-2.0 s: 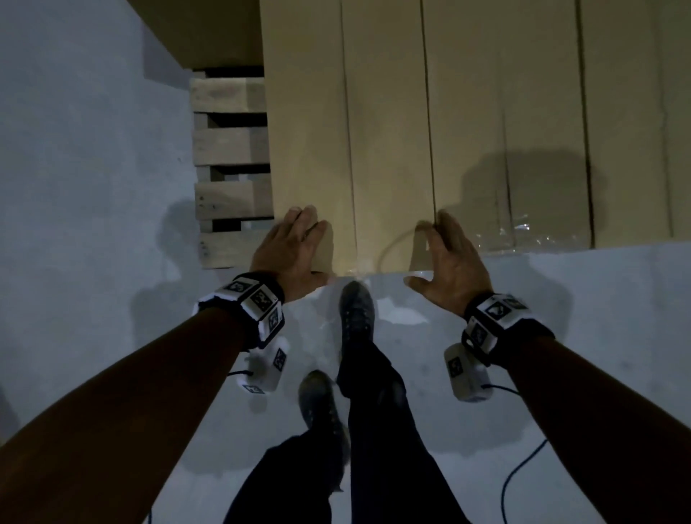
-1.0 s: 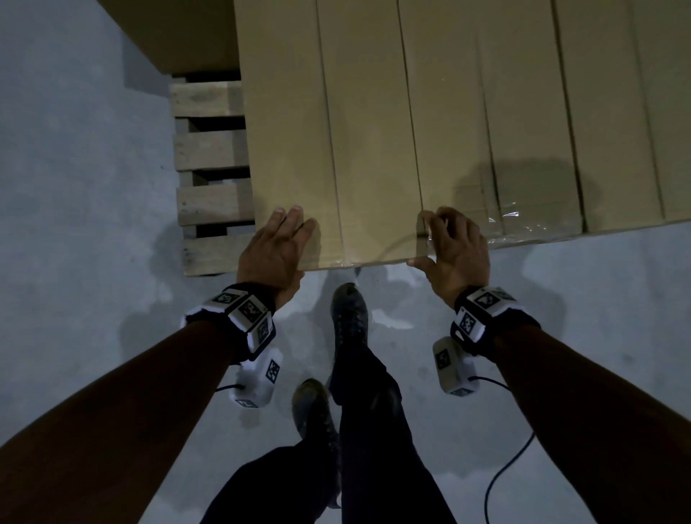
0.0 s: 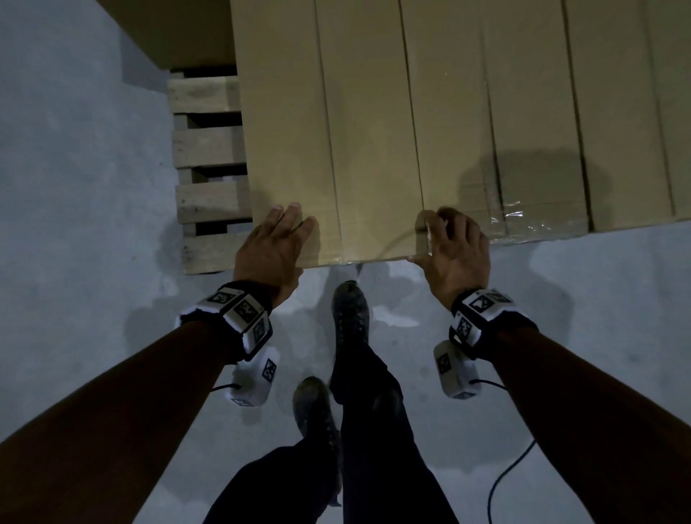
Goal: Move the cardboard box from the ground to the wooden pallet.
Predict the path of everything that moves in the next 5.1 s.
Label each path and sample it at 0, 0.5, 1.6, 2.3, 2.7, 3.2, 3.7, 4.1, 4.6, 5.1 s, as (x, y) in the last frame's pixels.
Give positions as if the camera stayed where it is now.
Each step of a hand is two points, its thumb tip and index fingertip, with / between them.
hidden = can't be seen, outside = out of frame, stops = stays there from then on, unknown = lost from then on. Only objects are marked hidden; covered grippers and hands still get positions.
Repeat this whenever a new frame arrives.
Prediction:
right hand: (410, 264)/(431, 221) (409, 262)/(429, 211) (431, 268)/(435, 232) unknown

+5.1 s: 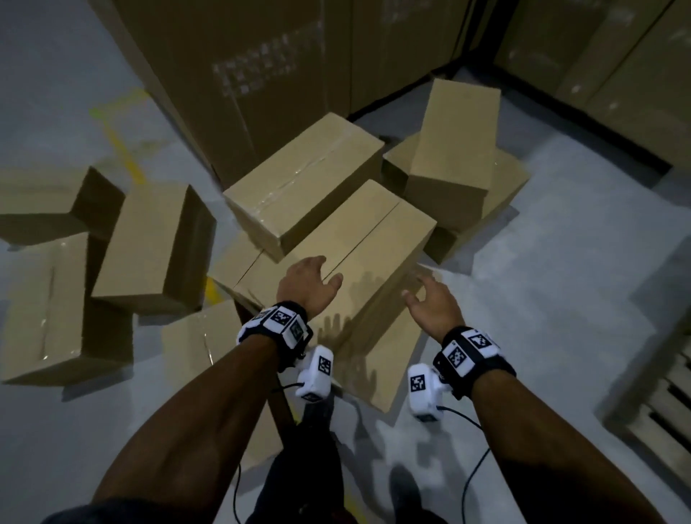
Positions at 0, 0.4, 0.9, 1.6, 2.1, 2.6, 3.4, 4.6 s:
long cardboard box: (351, 251) (351, 251) (355, 268) (386, 285) (503, 365) outside outside outside
left hand: (339, 276)/(322, 259) (332, 243)/(317, 228) (336, 251)/(331, 222) (365, 267)/(362, 227) (485, 365)/(486, 280) outside outside outside
right hand: (403, 293)/(417, 277) (377, 268)/(404, 261) (354, 267)/(396, 272) (385, 297)/(436, 297) (511, 415)/(621, 424) outside outside outside

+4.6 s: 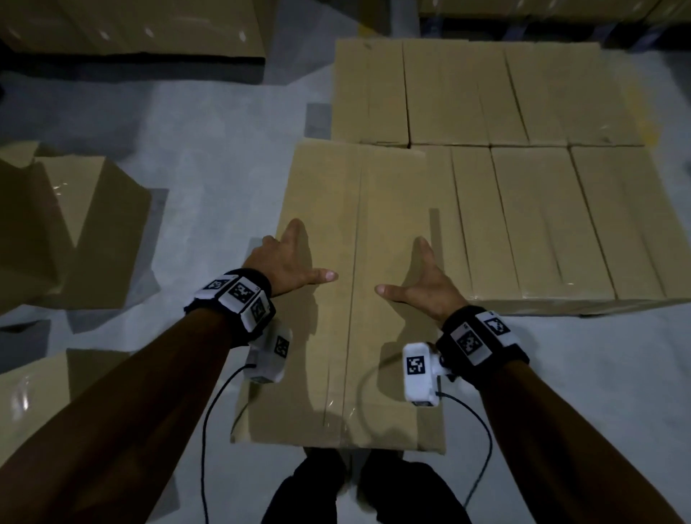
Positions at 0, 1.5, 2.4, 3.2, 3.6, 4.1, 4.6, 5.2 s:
long cardboard box: (354, 281) (372, 256) (373, 259) (374, 248) (374, 244) (373, 243) (373, 239) (373, 228)
left hand: (337, 273)/(294, 218) (346, 248)/(332, 225) (348, 244)/(330, 222) (354, 248)/(333, 222) (352, 245)/(332, 222) (354, 251)/(333, 227) (355, 250)/(333, 229) (352, 271)/(343, 257)
right hand: (379, 288)/(425, 236) (384, 264)/(401, 243) (360, 325)/(368, 283) (361, 306)/(371, 270) (361, 300)/(372, 266) (380, 301)/(386, 267) (396, 299)/(402, 264) (399, 301)/(406, 275)

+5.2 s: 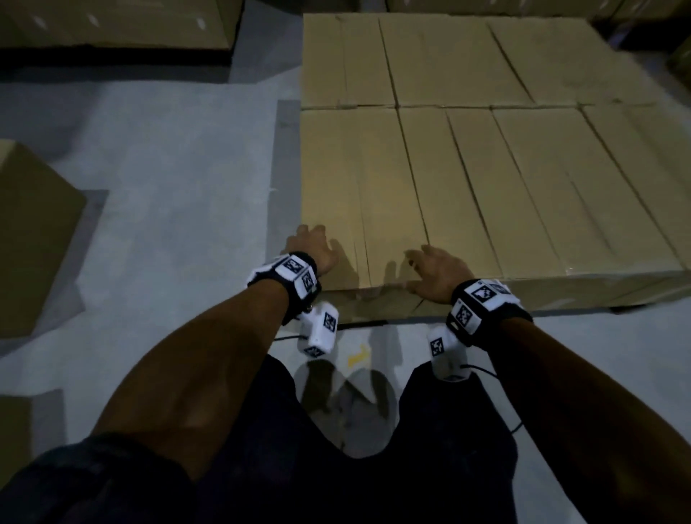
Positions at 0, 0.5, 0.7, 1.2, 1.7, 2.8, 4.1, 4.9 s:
left hand: (334, 246)/(320, 231) (359, 142)/(338, 112) (331, 159)/(308, 104) outside unknown
right hand: (403, 285)/(408, 250) (567, 130)/(543, 122) (571, 114)/(537, 106) (295, 93)/(339, 59) unknown

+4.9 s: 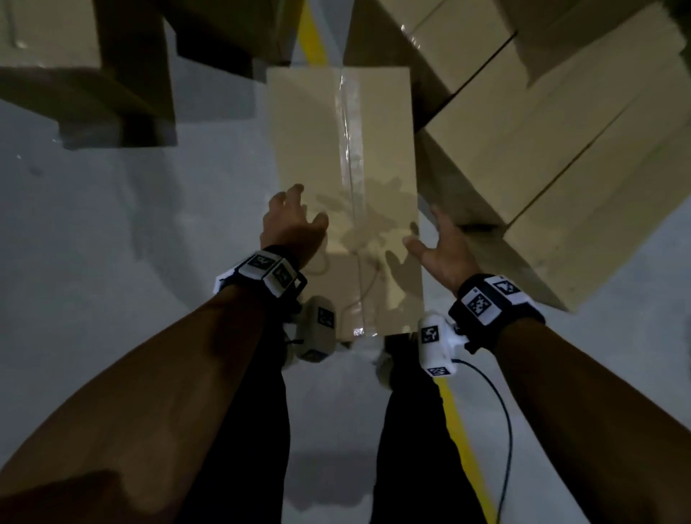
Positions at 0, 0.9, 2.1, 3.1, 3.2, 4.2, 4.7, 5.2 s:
taped cardboard box: (351, 200) (350, 201) hidden hidden hidden outside outside outside
left hand: (321, 212)/(297, 185) (323, 223)/(283, 181) unknown
right hand: (401, 237)/(431, 207) (376, 228)/(421, 178) unknown

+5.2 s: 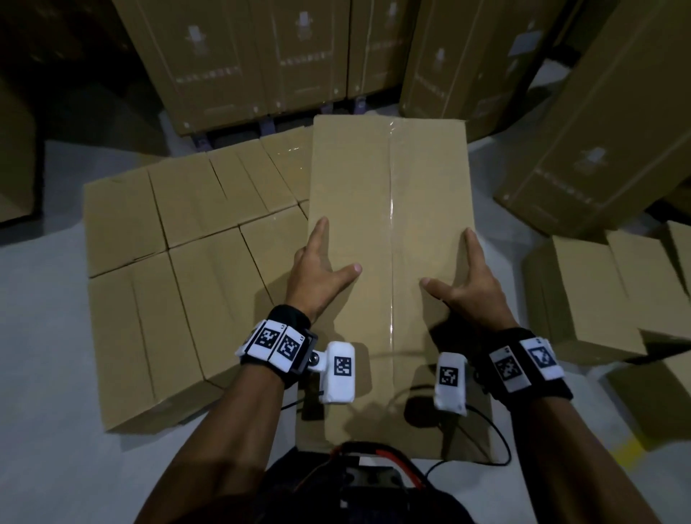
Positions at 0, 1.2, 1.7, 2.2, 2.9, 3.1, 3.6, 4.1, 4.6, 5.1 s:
taped cardboard box: (391, 276) (408, 177) (403, 159) (416, 134) (385, 104) (363, 106) (316, 129) (304, 139) (297, 134) (297, 134)
left hand: (358, 265)/(322, 216) (396, 157)/(359, 143) (392, 141)/(355, 130) (422, 106)/(381, 110) (385, 82)/(351, 75) (361, 83)/(328, 76) (307, 111)/(283, 108) (297, 128)/(273, 125) (315, 130)/(302, 140) (345, 141)/(343, 162)
right hand: (426, 279)/(470, 229) (433, 151)/(439, 123) (427, 133)/(429, 104) (442, 108)/(434, 87) (418, 77)/(412, 61) (393, 79)/(390, 64) (338, 105)/(337, 94) (332, 121)/(324, 110) (335, 109)/(322, 110) (328, 120)/(311, 126)

